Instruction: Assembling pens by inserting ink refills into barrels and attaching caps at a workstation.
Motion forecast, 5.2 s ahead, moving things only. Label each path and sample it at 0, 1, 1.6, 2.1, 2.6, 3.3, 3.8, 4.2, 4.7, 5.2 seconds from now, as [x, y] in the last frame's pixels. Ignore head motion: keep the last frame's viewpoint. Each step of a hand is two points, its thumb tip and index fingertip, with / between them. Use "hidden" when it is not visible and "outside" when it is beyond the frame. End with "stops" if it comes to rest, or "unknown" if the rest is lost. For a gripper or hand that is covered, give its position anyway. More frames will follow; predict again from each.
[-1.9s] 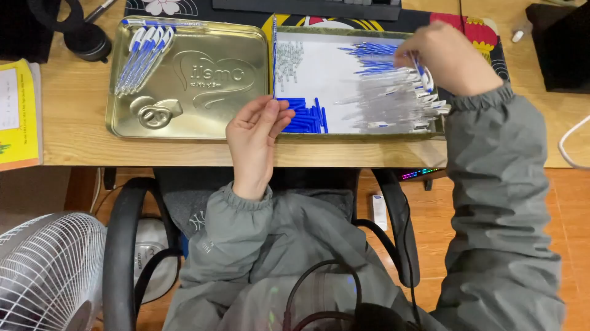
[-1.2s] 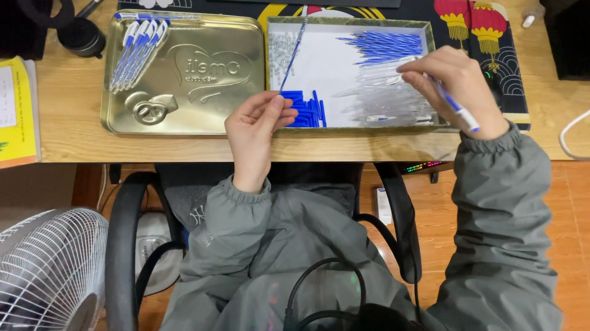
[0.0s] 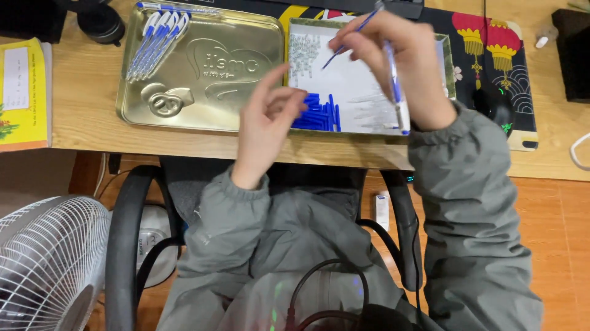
blue and white click pen: [395, 85] [401, 142] [389, 151] [423, 150] [390, 150] [391, 162] [368, 177] [373, 193] [340, 159] [379, 120]
blue and white click pen: hidden [248, 56] [342, 129] [322, 128] [331, 113] [338, 117] [335, 125] [325, 119] [269, 92] [339, 59]
short blue pen plunger: hidden hidden hidden hidden hidden hidden hidden [349, 149] [304, 122] hidden
left hand: [302, 98]/[289, 65] [229, 83]/[242, 56] [345, 136]/[353, 109] [326, 130]/[324, 118] [321, 114]/[315, 104] [328, 119]/[326, 110] [345, 136]/[342, 134] [340, 128]/[344, 126] [259, 106]/[249, 97] [326, 118]/[320, 106]
right hand: [343, 35]/[338, 40] [369, 110]/[360, 90] [354, 124]/[358, 119] [402, 114]/[345, 122] [346, 124]/[347, 115] [348, 123]/[351, 119] [338, 144]/[339, 133] [350, 154]/[354, 150] [315, 126]/[309, 122] [333, 80]/[327, 73]

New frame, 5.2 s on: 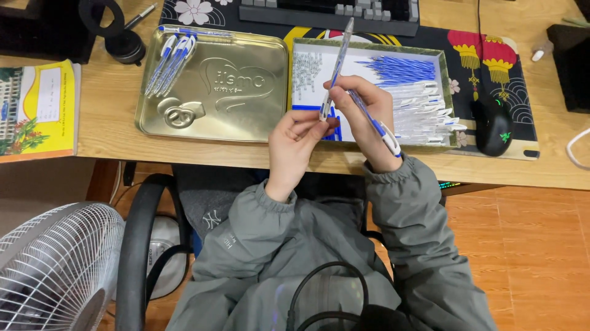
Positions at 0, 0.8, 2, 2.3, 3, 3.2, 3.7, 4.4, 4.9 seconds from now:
blue and white click pen: [374, 123] [448, 138] [355, 80] [358, 115] [408, 68] [424, 78] [398, 155] [420, 177] [391, 175]
blue and white click pen: [336, 69] [413, 109] hidden hidden hidden hidden hidden hidden hidden
thin blue ink refill: hidden [313, 71] [299, 69] [316, 77] hidden hidden hidden hidden hidden
blue and white click pen: hidden hidden hidden hidden hidden [184, 62] [353, 137] [324, 126] [333, 118]
left hand: [325, 123]/[320, 113] [299, 112]/[300, 106] [277, 104]/[278, 101] [294, 107]/[296, 102] [195, 78]/[195, 72] [189, 77]/[177, 62] [328, 149]/[351, 133] [325, 131]/[330, 117] [335, 121]/[337, 105]
right hand: [331, 87]/[325, 81] [425, 118]/[426, 109] [309, 51]/[297, 69] [312, 81]/[300, 78] [397, 57]/[398, 40] [406, 57]/[406, 47] [371, 122]/[368, 117] [416, 154]/[363, 125] [355, 135]/[349, 125]

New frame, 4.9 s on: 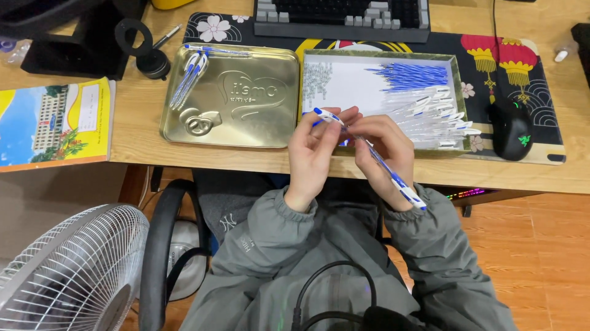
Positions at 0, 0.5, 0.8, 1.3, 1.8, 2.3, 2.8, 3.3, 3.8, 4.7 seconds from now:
blue and white click pen: [393, 176] [382, 172] [387, 171] [390, 174] [387, 174] [518, 115] [510, 130] [511, 130] [452, 168] [422, 135]
blue and white click pen: [336, 122] [337, 124] [338, 123] [349, 126] [346, 125] [260, 121] [228, 138] [222, 137] [344, 115] [399, 98]
left hand: [339, 124]/[340, 110] [332, 127]/[328, 118] [325, 127]/[329, 119] [335, 134]/[334, 122] [338, 136]/[335, 128] [245, 124]/[241, 123] [208, 130]/[215, 119] [199, 129]/[219, 114] [322, 115]/[319, 101] [335, 116]/[343, 103]
right hand: [357, 138]/[351, 128] [344, 141]/[344, 133] [349, 139]/[352, 128] [354, 141]/[356, 133] [350, 141]/[350, 133] [505, 97]/[526, 82] [499, 122]/[509, 104] [499, 124]/[509, 108] [437, 133]/[406, 104] [393, 99]/[396, 96]

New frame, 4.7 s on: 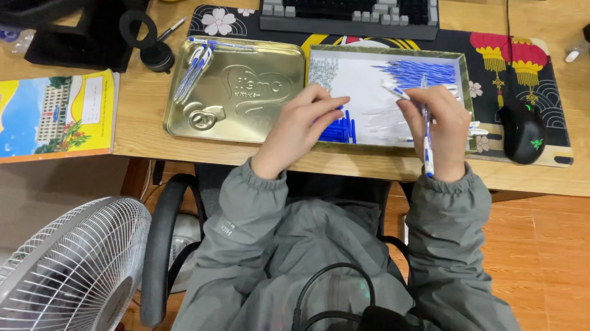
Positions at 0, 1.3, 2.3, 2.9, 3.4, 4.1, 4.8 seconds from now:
blue and white click pen: [428, 133] [408, 135] [424, 98] [373, 67] [436, 84] [483, 126] [402, 167]
blue and white click pen: [406, 96] [392, 82] [383, 53] [331, 40] hidden hidden hidden
thin blue ink refill: hidden hidden [359, 96] [294, 59] hidden hidden hidden
blue and white click pen: hidden hidden hidden hidden hidden [203, 68] [358, 134]
left hand: [340, 113]/[348, 99] [368, 117]/[374, 111] [348, 118]/[355, 107] [295, 99]/[297, 98] [229, 75]/[220, 61] [195, 94]/[201, 62] [354, 137]/[365, 125]
right hand: [399, 96]/[402, 93] [375, 99]/[370, 95] [371, 71]/[390, 89] [326, 55]/[320, 60] [426, 72]/[423, 72] [453, 119]/[456, 99] [363, 141]/[360, 129]

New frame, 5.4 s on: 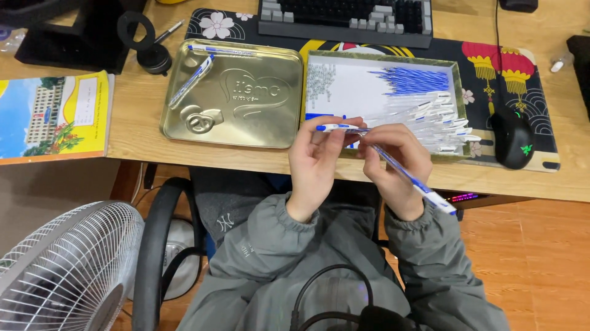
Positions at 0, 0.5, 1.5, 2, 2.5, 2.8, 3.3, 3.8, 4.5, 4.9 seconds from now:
blue and white click pen: [411, 178] [415, 184] [414, 191] [350, 168] [410, 143] [470, 115] [456, 83] [462, 132] [388, 74] [367, 103]
blue and white click pen: [350, 129] [360, 134] [363, 138] [278, 101] [392, 84] [441, 45] [412, 43] [427, 113] hidden hidden
short blue pen plunger: hidden hidden [393, 162] [321, 137] hidden hidden hidden hidden hidden hidden
thin blue ink refill: hidden hidden hidden hidden hidden [377, 110] [341, 87] [327, 78] [304, 83] [320, 83]
left hand: [339, 131]/[340, 118] [347, 136]/[351, 124] [379, 148]/[387, 138] [276, 112]/[273, 99] [360, 130]/[367, 126] [362, 137]/[369, 130] [331, 127]/[339, 121] [321, 120]/[328, 115] [293, 115]/[296, 110] [308, 117]/[310, 115]
right hand: [364, 143]/[366, 138] [369, 142]/[373, 141] [389, 168]/[388, 156] [324, 138]/[322, 134] [381, 94]/[371, 92] [430, 56]/[415, 54] [424, 58]/[425, 57] [444, 115]/[442, 107] [351, 59]/[356, 78] [321, 80]/[308, 87]

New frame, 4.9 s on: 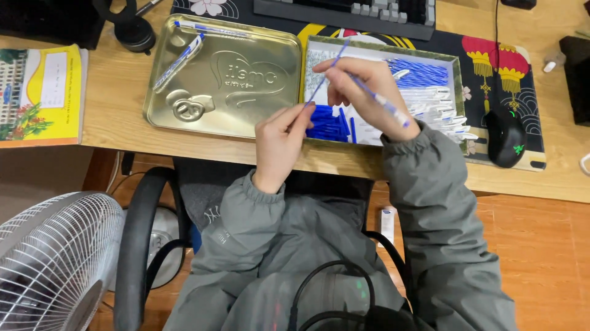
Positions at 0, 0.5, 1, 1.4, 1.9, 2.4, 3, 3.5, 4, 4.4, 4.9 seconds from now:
blue and white click pen: [378, 98] [424, 83] [446, 118] [451, 154] [489, 159] [459, 161] [475, 158] [446, 151] [436, 154] [418, 163] [428, 180]
clear pen barrel with white clip: hidden [356, 85] [361, 69] [366, 74] [387, 110] hidden hidden hidden hidden hidden hidden
blue and white click pen: [179, 63] [179, 63] [179, 63] [179, 63] [179, 63] [184, 51] [246, 64] [356, 108] [359, 115] [365, 117] [368, 119]
left hand: [311, 109]/[313, 107] [230, 75]/[227, 64] [337, 92]/[349, 94] [336, 77]/[347, 84] [421, 130]/[412, 133] [189, 61]/[187, 54] [251, 69]/[246, 56] [360, 102]/[368, 84] [357, 121]/[357, 102] [355, 119]/[360, 107] [362, 125]/[367, 111]
right hand: [330, 70]/[314, 77] [414, 56]/[420, 48] [439, 97]/[428, 96] [457, 139]/[444, 134] [473, 135]/[475, 128] [432, 130]/[430, 128] [436, 109]/[409, 111] [411, 111]/[406, 105] [394, 122]/[385, 113] [377, 129]/[377, 124] [401, 128]/[385, 120]

